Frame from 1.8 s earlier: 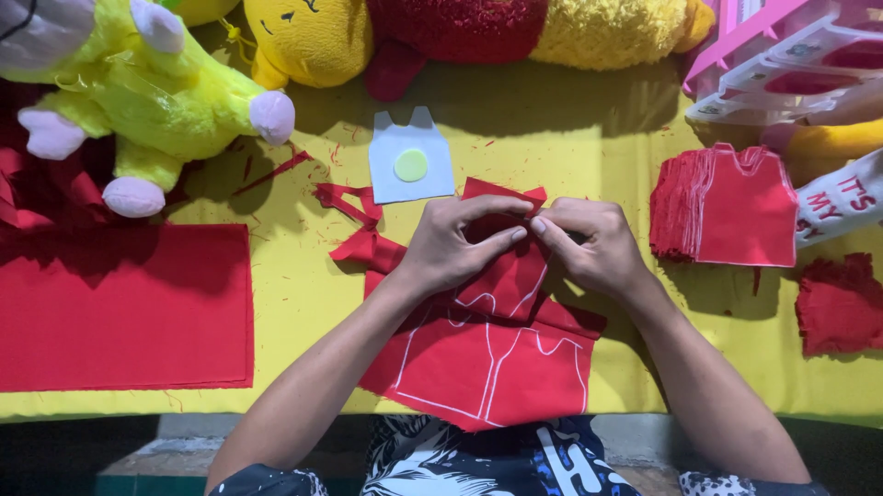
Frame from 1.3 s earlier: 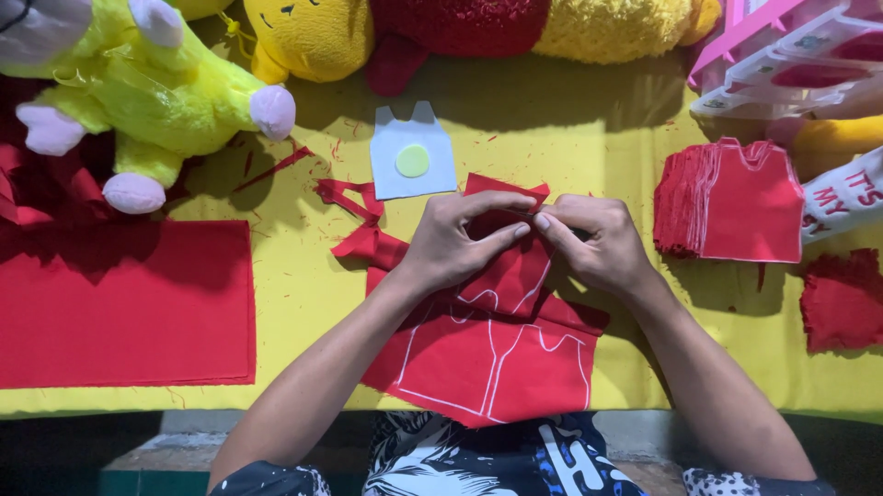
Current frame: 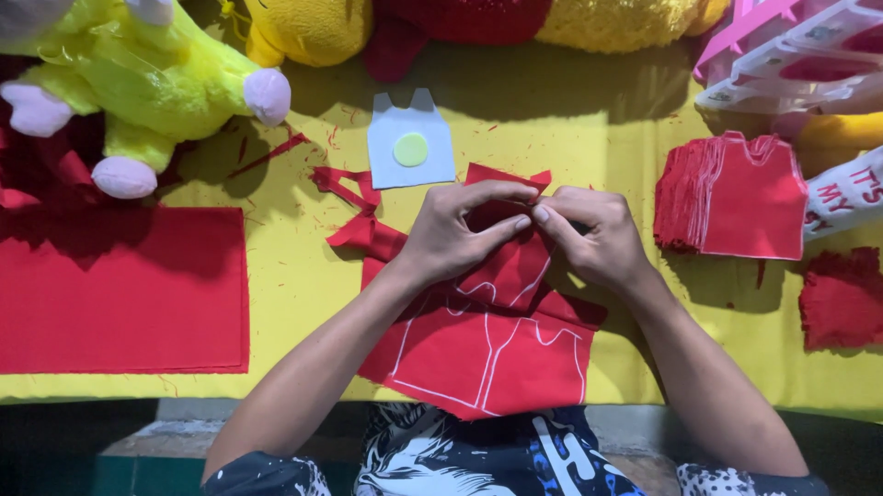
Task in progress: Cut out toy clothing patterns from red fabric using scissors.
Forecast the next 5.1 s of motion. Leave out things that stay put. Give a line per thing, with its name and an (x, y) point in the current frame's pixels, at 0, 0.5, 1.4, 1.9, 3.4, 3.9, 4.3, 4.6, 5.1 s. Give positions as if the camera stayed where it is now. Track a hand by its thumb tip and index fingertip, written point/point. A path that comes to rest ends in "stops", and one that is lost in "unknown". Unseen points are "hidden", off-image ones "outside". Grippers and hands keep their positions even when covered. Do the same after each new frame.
right hand: (537, 208)/(530, 224) (533, 208)/(533, 231) (542, 207)/(542, 228) (540, 212)/(540, 232) (538, 212)/(543, 236) stops

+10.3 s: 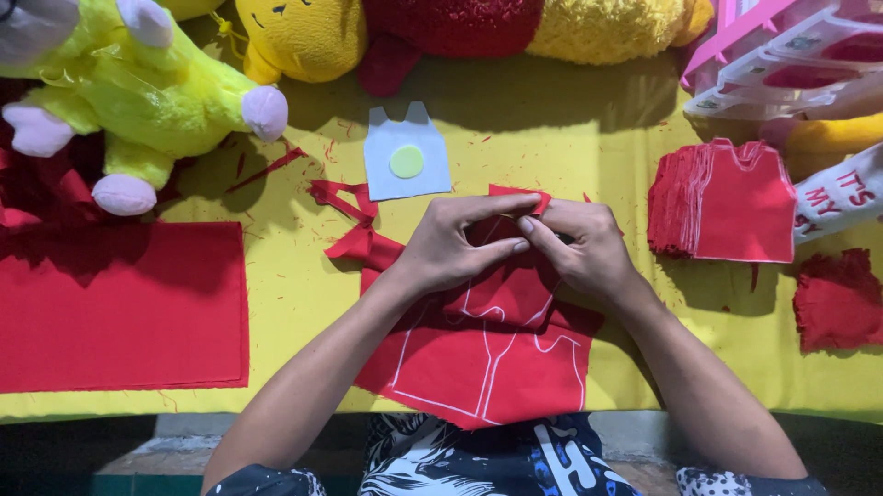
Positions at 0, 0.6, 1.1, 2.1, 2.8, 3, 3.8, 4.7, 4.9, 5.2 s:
red fabric piece with one white shirt outline: (508, 271) (510, 260) (515, 276) (479, 267) (511, 232) (531, 209) (496, 191) (492, 183) (493, 179) (487, 172)
small black thread snips: hidden (541, 215) (581, 218) (586, 214) (608, 199) (635, 191) (585, 212) (542, 231) (519, 272) (496, 282)
left hand: (525, 244)/(536, 196) (510, 214)/(521, 173) (512, 239)/(530, 161) (493, 227)/(510, 222) (471, 176)/(441, 220) (495, 200)/(478, 237) (482, 199)/(463, 178) (500, 218)/(513, 207) (499, 214)/(515, 199) (488, 213)/(505, 204)
right hand: (531, 222)/(540, 246) (552, 212)/(529, 206) (539, 222)/(538, 194) (555, 225)/(544, 192) (560, 197)/(557, 189) (584, 188)/(587, 172) (561, 190)/(550, 187) (552, 222)/(548, 219) (518, 251)/(514, 245) (500, 272)/(501, 255)

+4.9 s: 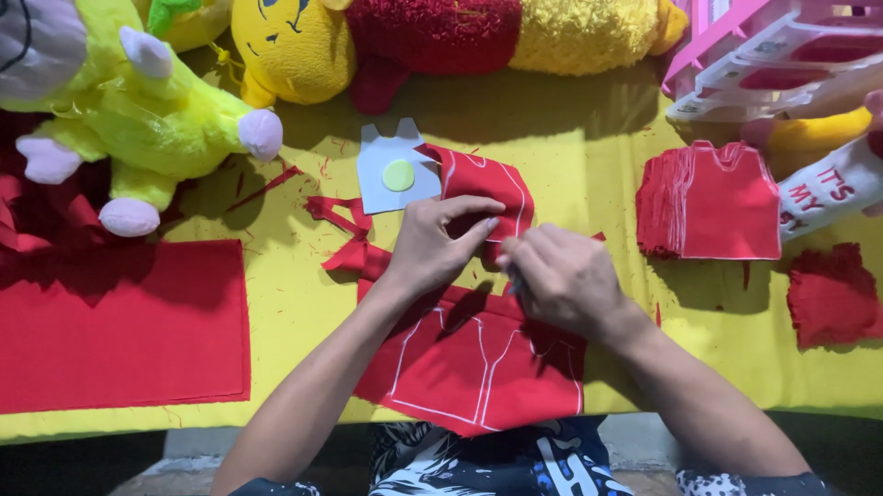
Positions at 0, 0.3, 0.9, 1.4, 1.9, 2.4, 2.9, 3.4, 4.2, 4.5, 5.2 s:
red fabric piece with one white shirt outline: (484, 189) (479, 183) (477, 185) (466, 181) (459, 172) stops
small black thread snips: (513, 278) (492, 289) (513, 263) (534, 237) (513, 218) (515, 217) (516, 214) stops
left hand: (492, 222)/(506, 208) (482, 222)/(497, 213) (496, 218)/(504, 207) (499, 199)/(490, 177) (480, 194)/(481, 176) (494, 197)/(481, 166) (501, 196)/(479, 166) stops
right hand: (512, 258)/(508, 253) (495, 279)/(496, 263) (566, 209)/(550, 219) (545, 236)/(505, 227) (532, 230)/(505, 219) (530, 223)/(512, 231) (529, 217)/(506, 231) (528, 219)/(504, 229) (531, 218)/(509, 228) stops

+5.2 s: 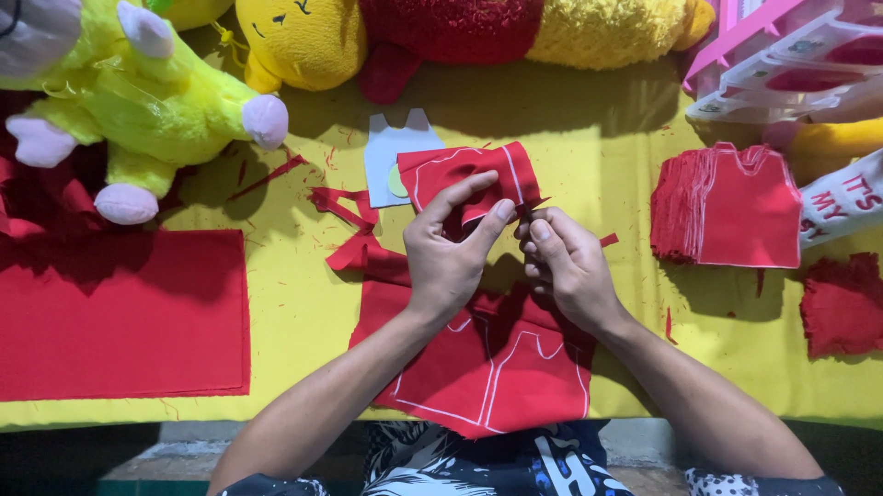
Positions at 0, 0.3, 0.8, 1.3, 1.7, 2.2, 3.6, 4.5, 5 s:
red fabric piece with one white shirt outline: (465, 176) (468, 180) (470, 183) (470, 182) (473, 186) (472, 187) (478, 193) (483, 195) (485, 198)
left hand: (508, 202)/(486, 169) (519, 208)/(498, 175) (520, 212)/(499, 178) (519, 210)/(499, 176) (523, 214)/(504, 181) (521, 214)/(502, 181) (525, 219)/(512, 187) stops

